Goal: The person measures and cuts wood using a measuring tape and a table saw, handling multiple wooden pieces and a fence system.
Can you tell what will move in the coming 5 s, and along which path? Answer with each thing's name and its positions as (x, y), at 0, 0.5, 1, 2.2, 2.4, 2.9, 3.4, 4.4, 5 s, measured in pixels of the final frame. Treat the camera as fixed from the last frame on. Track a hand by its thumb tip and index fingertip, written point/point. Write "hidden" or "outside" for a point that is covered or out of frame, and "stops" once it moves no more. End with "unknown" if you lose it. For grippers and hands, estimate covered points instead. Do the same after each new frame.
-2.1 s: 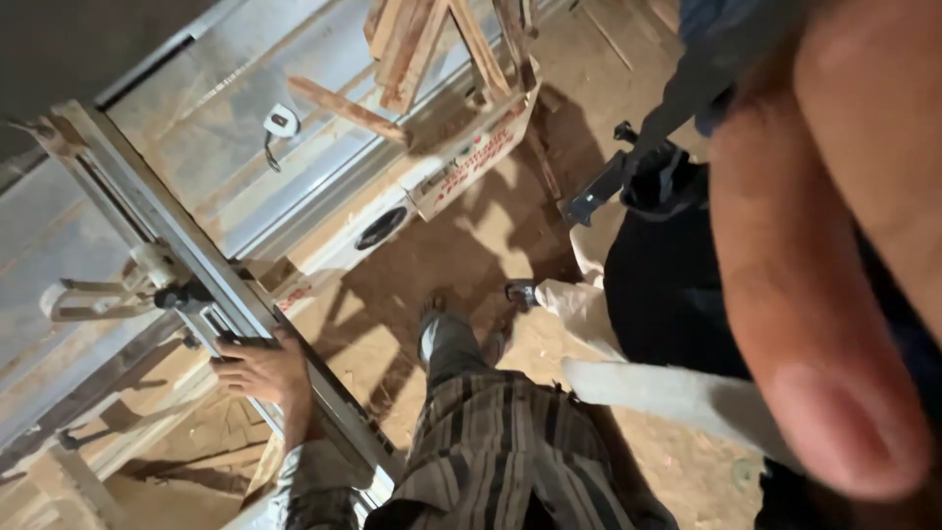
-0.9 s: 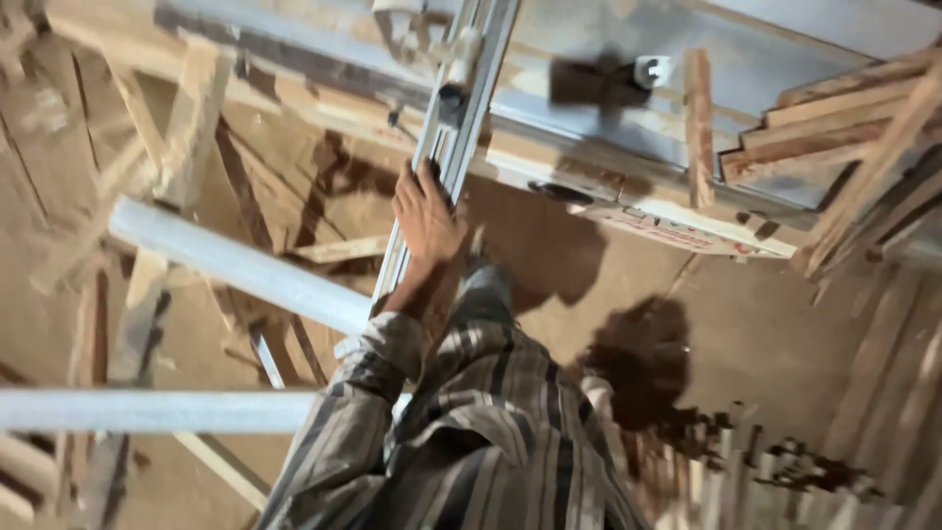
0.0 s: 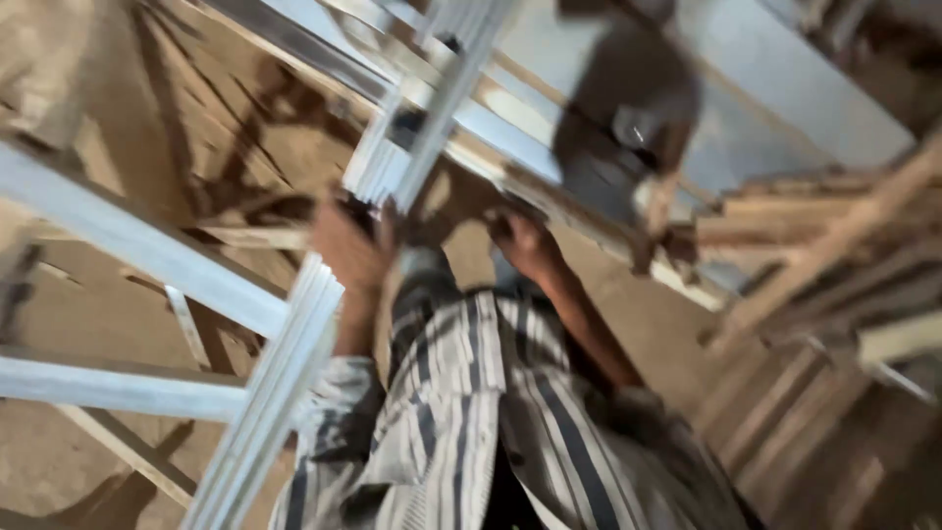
white and blue tape measure: (634, 127) (634, 127) (634, 127) (634, 127) (634, 127) (634, 127) (634, 127) (400, 199) (303, 171)
metal flip stop with black knob: (395, 47) (395, 47) (395, 47) (395, 47) (395, 47) (378, 34) (374, 27) stops
left hand: (382, 201)/(336, 183) (335, 179)/(322, 199) (329, 188)/(319, 191) (355, 195)/(322, 183) (353, 194)/(324, 183) (346, 188)/(318, 175) (357, 188)/(326, 170) (358, 98)/(345, 80) (223, 84)/(245, 95)
right hand: (497, 231)/(496, 214) (675, 242)/(678, 225) (802, 243)/(808, 232) (562, 135)/(581, 89) (437, 154)/(419, 106) (367, 126)/(373, 97) (531, 136)/(553, 93) (331, 108)/(310, 59) outside

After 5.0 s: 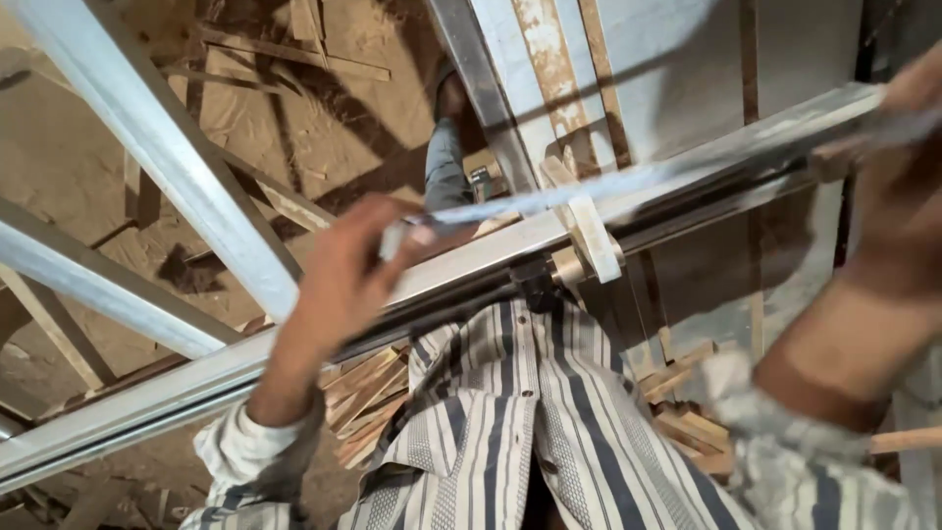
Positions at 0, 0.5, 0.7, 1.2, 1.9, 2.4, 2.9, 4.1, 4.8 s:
white and blue tape measure: (405, 236) (380, 200) (414, 192) (467, 196) (476, 198) (482, 215) (480, 228) (558, 167) (542, 170)
metal flip stop with black knob: (583, 236) (583, 236) (583, 236) (578, 223) (573, 226) (573, 226) (573, 226) (567, 228) (561, 224)
left hand: (421, 240)/(426, 231) (376, 193)/(376, 207) (409, 184)/(406, 194) (472, 180)/(464, 196) (484, 178)/(472, 194) (492, 198)/(479, 214) (493, 208)/(491, 221) (501, 209)/(488, 217) (498, 207)/(488, 213)
right hand: (812, 139)/(837, 115) (706, 43)/outside (642, 139)/(658, 99) (591, 209)/(610, 158) (708, 160)/(711, 148) (692, 146)/(691, 141) (697, 152)/(692, 143) (594, 269)/(604, 246) (621, 202)/(615, 172)

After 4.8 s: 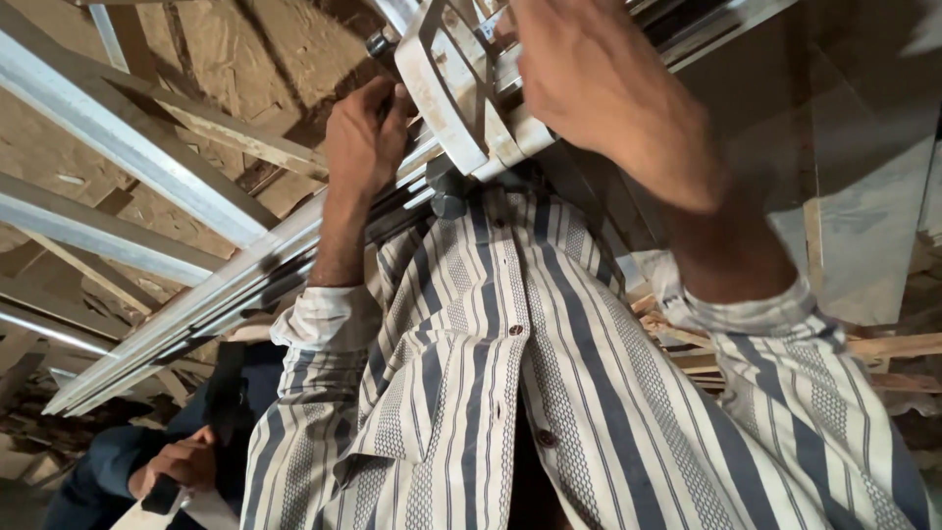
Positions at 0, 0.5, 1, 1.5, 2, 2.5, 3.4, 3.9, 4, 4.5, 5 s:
white and blue tape measure: (490, 26) (484, 36) (491, 29) (508, 16) (517, 7) (511, 8) (504, 6) (413, 72) (431, 61) (436, 31) (433, 38)
metal flip stop with black knob: (456, 96) (465, 97) (465, 97) (465, 97) (465, 97) (457, 93) (444, 102) (421, 112) (410, 125) (383, 177) (392, 160)
left hand: (402, 86)/(402, 97) (403, 84)/(409, 99) (404, 85)/(403, 102) (401, 87)/(398, 103) (399, 90)/(399, 95) (397, 88)/(396, 100) (393, 86)/(396, 100) (405, 86)/(402, 79) (410, 80)/(405, 74) (411, 46)/(405, 46) (405, 57)/(404, 51)
right hand: (542, 49)/(523, 2) (516, 23)/(517, 20) unknown

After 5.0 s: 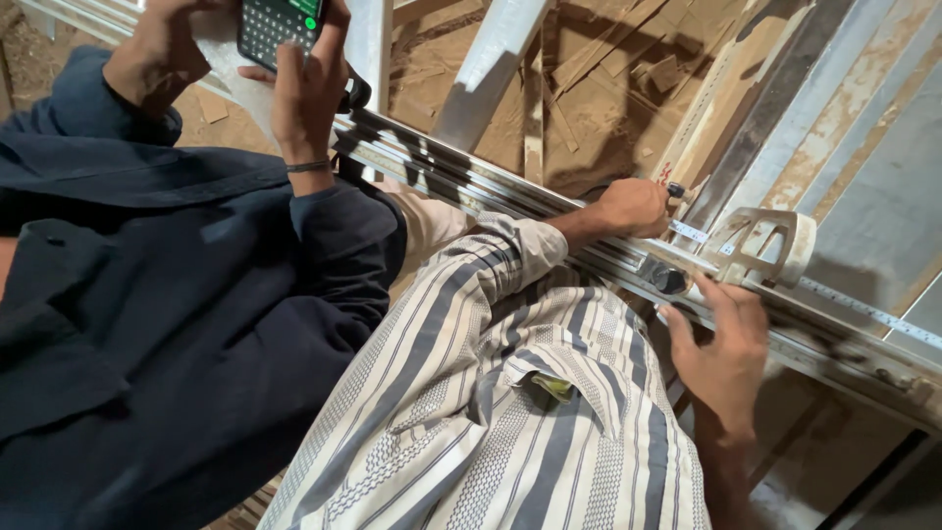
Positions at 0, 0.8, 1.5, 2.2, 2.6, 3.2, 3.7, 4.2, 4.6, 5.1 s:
white and blue tape measure: (680, 228) (674, 229) (668, 224) (675, 226) (664, 224) (664, 224) (663, 224) (660, 223) stops
metal flip stop with black knob: (751, 253) (745, 258) (750, 257) (732, 259) (735, 257) (727, 256) (716, 253) (714, 253) (707, 250) (701, 248)
right hand: (666, 312)/(698, 282) (711, 321)/(744, 301) (728, 321)/(759, 291) (728, 313)/(751, 297) (745, 319)/(751, 297) (744, 319)/(747, 297) (735, 318)/(744, 297) (736, 319)/(746, 297) (722, 316)/(747, 298) (716, 319)/(749, 299)

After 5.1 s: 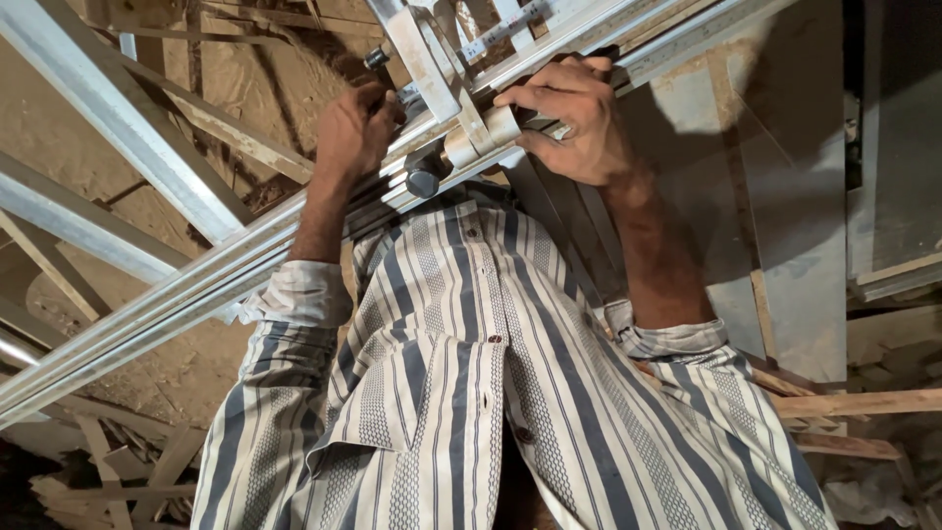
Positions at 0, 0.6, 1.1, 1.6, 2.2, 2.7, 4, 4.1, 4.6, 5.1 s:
white and blue tape measure: (408, 94) (409, 91) (411, 91) (410, 92) (411, 91) (411, 86) (418, 85) (420, 81) (417, 82) (423, 66)
metal flip stop with black knob: (445, 85) (444, 83) (444, 82) (444, 81) (449, 79) (455, 71) (461, 75) (462, 68) (475, 63) (471, 67)
left hand: (390, 90)/(382, 94) (390, 90)/(397, 106) (392, 90)/(388, 95) (391, 89)/(394, 108) (392, 93)/(397, 111) (391, 93)/(393, 102) (398, 92)/(389, 105) (398, 93)/(389, 98) (400, 86)/(394, 87) (401, 82)/(393, 72)
right hand: (508, 143)/(502, 103) (516, 137)/(501, 98) (514, 137)/(504, 99) (491, 183)/(506, 127) (428, 194)/(403, 173) (427, 203)/(403, 176) (351, 165)/(355, 148) (348, 165)/(353, 150) (355, 235)/(381, 204) (356, 154)/(370, 153)

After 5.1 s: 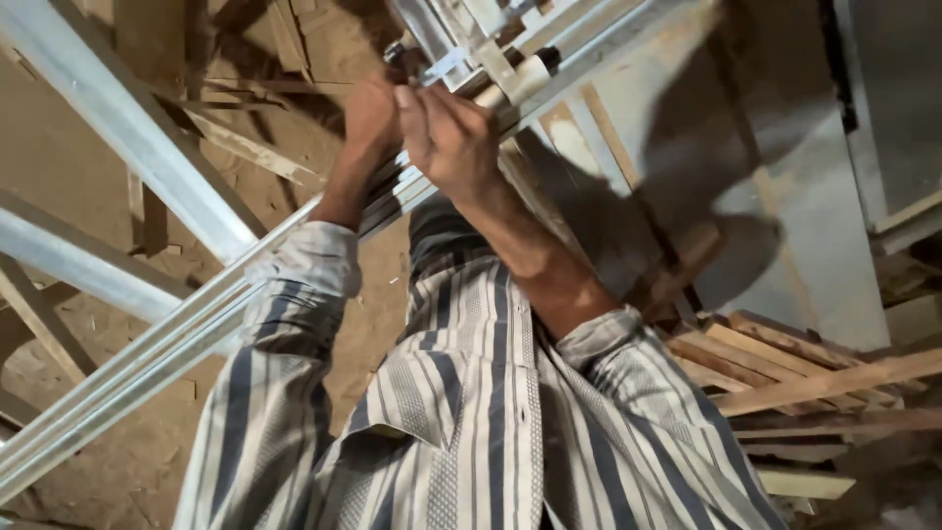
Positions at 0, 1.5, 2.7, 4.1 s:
white and blue tape measure: (433, 74) (436, 82) (289, 12) hidden
metal flip stop with black knob: (486, 52) (482, 61) (474, 57) outside
left hand: (413, 89)/(404, 84) (420, 81)/(416, 95) (285, 11)/(306, 29) (342, 181)/(312, 152)
right hand: (400, 98)/(410, 105) (391, 127)/(419, 132) (412, 122)/(426, 133) (391, 123)/(415, 103)

